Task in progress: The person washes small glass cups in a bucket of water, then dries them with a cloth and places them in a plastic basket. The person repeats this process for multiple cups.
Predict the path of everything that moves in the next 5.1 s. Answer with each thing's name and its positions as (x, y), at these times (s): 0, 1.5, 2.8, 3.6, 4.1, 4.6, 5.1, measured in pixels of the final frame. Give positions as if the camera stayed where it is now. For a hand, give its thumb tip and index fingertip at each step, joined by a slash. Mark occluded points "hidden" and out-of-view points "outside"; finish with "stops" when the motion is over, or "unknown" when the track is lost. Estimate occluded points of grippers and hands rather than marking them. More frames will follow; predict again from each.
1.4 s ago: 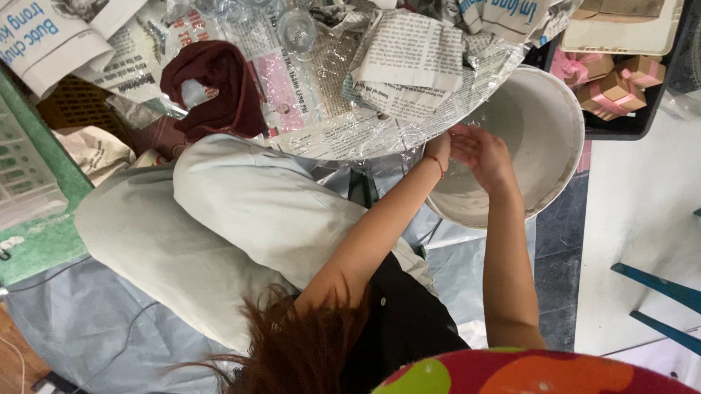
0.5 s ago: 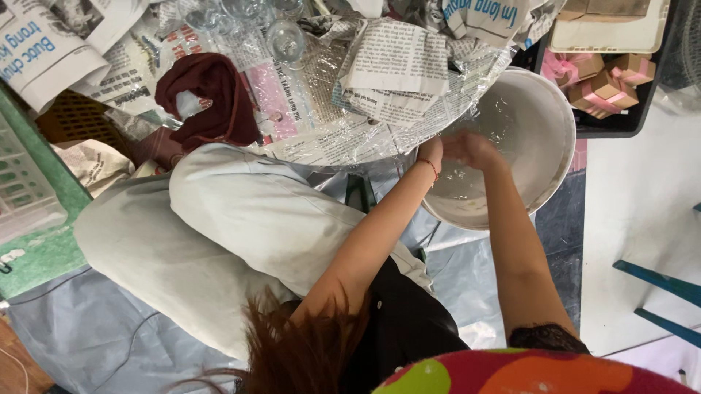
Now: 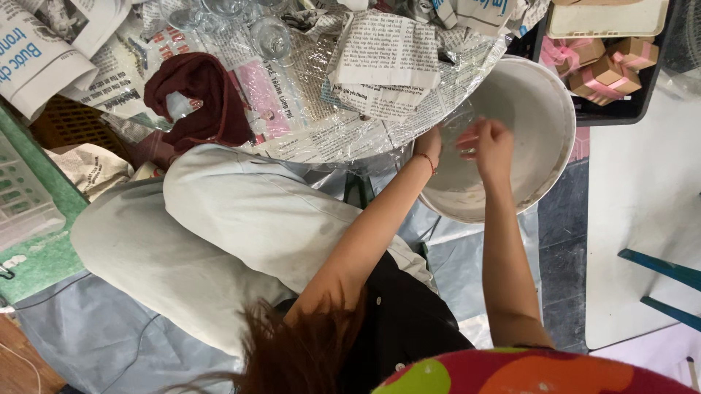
small clear glass cup: (458, 120) (455, 117) (463, 129) (469, 136) (464, 138) (463, 143) (465, 147)
left hand: (430, 116)/(431, 117) (447, 125)/(442, 129) (442, 100)/(445, 121) (449, 107)/(450, 115) (454, 115)/(450, 128) stops
right hand: (479, 123)/(466, 129) (465, 113)/(456, 128) (490, 122)/(478, 134) (495, 134)/(488, 132) (469, 141)/(482, 140) (455, 138)/(470, 151) (469, 149)/(465, 151)

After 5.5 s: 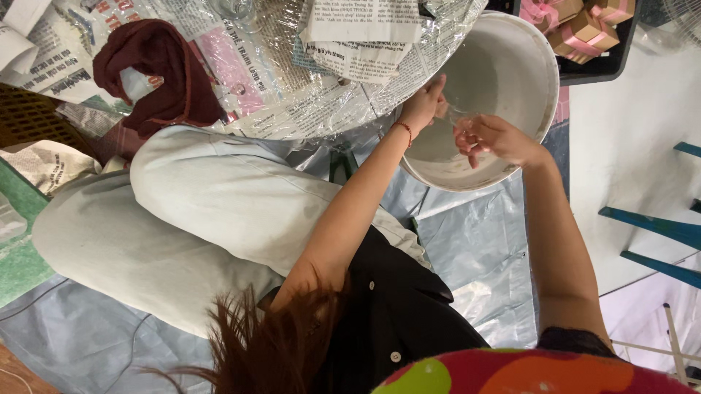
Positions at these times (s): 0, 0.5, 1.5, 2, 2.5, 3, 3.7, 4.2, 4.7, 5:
small clear glass cup: (455, 116) (452, 121) (454, 117) (447, 129) (445, 133) (456, 114) (458, 109) (455, 119) stops
left hand: (442, 81)/(439, 105) (446, 81)/(440, 105) (449, 77)/(444, 92) (441, 97)/(435, 117) (440, 105)/(434, 123) (447, 78)/(440, 100) (446, 70)/(443, 82) (451, 80)/(450, 97) (449, 67)/(441, 95) (456, 77)/(451, 97)
right hand: (463, 125)/(456, 138) (457, 122)/(459, 123) (454, 116)/(454, 137) (454, 134)/(463, 128) (445, 137)/(473, 142) (458, 121)/(461, 137) (463, 110)/(469, 136) (460, 118)/(482, 128) (458, 111)/(472, 133) (460, 118)/(475, 126)

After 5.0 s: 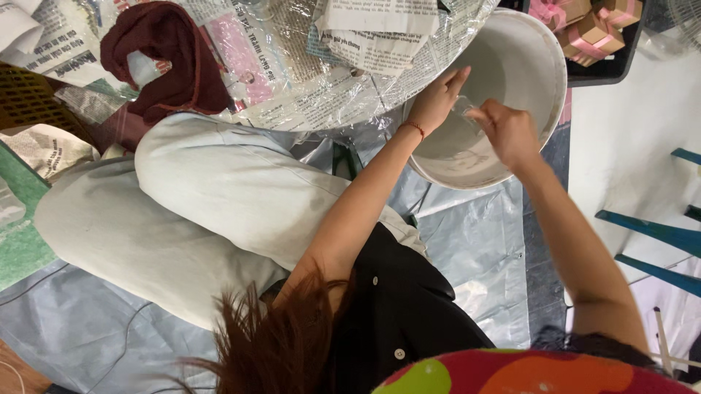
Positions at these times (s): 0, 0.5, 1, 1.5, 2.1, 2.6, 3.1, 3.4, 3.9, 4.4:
small clear glass cup: (467, 112) (466, 110) (468, 96) (455, 81) (462, 84) (462, 91) (469, 85) (468, 92) (473, 79) (478, 84)
left hand: (466, 73)/(459, 93) (466, 64)/(457, 85) (447, 69)/(453, 51) (434, 76)/(431, 75) (434, 77)/(435, 84) (437, 73)/(438, 85) (443, 65)/(443, 61) (443, 68)/(445, 85) (448, 61)/(450, 69) (453, 67)/(449, 61)
right hand: (469, 114)/(484, 123) (469, 109)/(481, 132) (472, 94)/(478, 120) (480, 78)/(463, 82) (493, 82)/(488, 78) (468, 108)/(483, 92) (489, 94)/(494, 86) (473, 106)/(490, 85) (484, 78)/(498, 78) (487, 91)/(505, 89)

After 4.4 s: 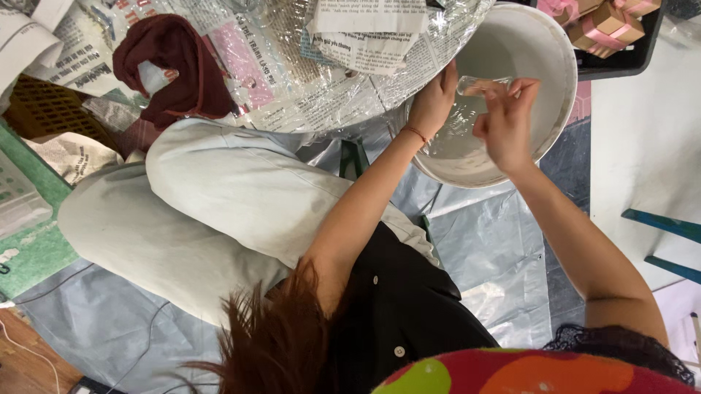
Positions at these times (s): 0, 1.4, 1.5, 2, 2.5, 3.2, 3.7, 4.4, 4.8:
small clear glass cup: (482, 88) (480, 110) (474, 107) (479, 113) (475, 100) (456, 95) hidden hidden (453, 115)
left hand: (456, 71)/(453, 65) (457, 76)/(456, 100) (456, 81)/(455, 97) (454, 76)/(454, 96) (450, 79)/(453, 95) (447, 89)/(442, 93) (436, 75)/(450, 81) (436, 78)/(442, 92) (448, 76)/(449, 85)
right hand: (492, 94)/(510, 91) (477, 134)/(484, 104) (492, 134)/(477, 103) (496, 144)/(500, 94) (487, 127)/(479, 100) (476, 85)/(462, 90) (484, 92)/(455, 96) (481, 85)/(461, 96) (441, 122)/(456, 88)

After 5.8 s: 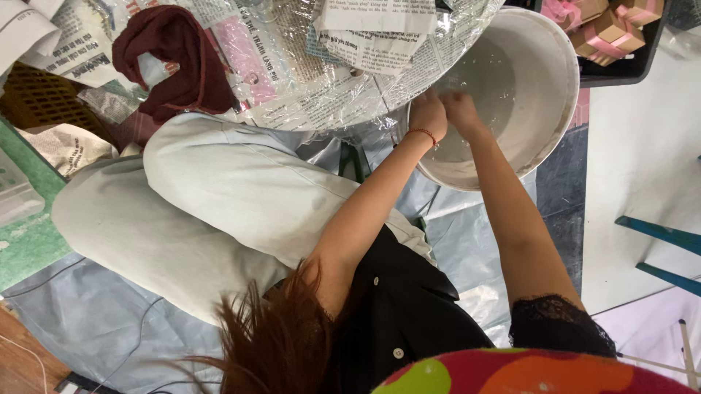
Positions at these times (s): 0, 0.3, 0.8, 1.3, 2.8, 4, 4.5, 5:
small clear glass cup: (469, 99) (465, 89) (483, 99) (487, 100) (212, 78) (126, 179) (173, 136) (163, 183)
maroon cloth: (176, 63) (176, 63) (176, 63) (176, 63) (144, 115) (152, 183) (218, 167) (222, 202)
left hand: (437, 115)/(424, 86) (442, 105)/(428, 85) (476, 111)/(465, 99) (500, 131)/(494, 104) (106, 86)/(109, 61) (168, 169)/(177, 120) (173, 153)/(184, 132) (155, 189)/(156, 159)
right hand: (438, 97)/(437, 102) (446, 98)/(462, 83) (493, 86)/(482, 89) (498, 96)/(484, 101) (209, 94)/(203, 49) (128, 224)/(69, 190) (171, 173)/(138, 125) (269, 200)/(225, 180)

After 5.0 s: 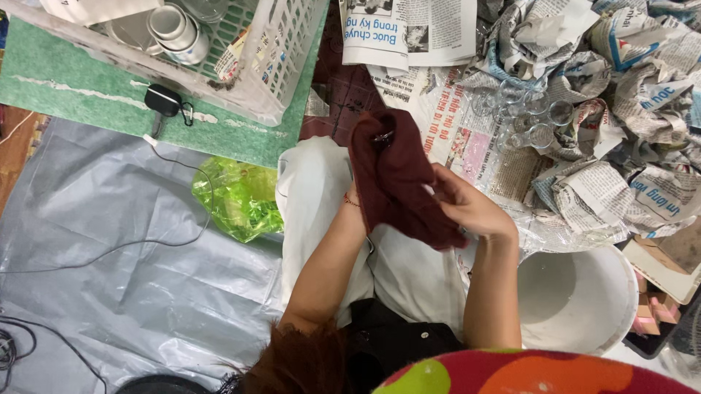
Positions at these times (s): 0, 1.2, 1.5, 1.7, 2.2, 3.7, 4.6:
small clear glass cup: (382, 138) hidden hidden hidden hidden (416, 167) (397, 152)
maroon cloth: (401, 178) (423, 169) (440, 153) (440, 162) (434, 164) (428, 181) (443, 189)
left hand: (382, 136)/(393, 125) (427, 135)/(418, 134) (438, 147)/(427, 128) (443, 155)/(432, 143) (427, 155)/(423, 136) (404, 160)/(400, 135) (390, 146)/(378, 118)
right hand: (429, 204)/(414, 170) (426, 161)/(435, 150) (447, 154)/(462, 134) (448, 158)/(444, 144) (441, 170)/(445, 159) (439, 199)/(443, 180) (507, 238)/(543, 212)

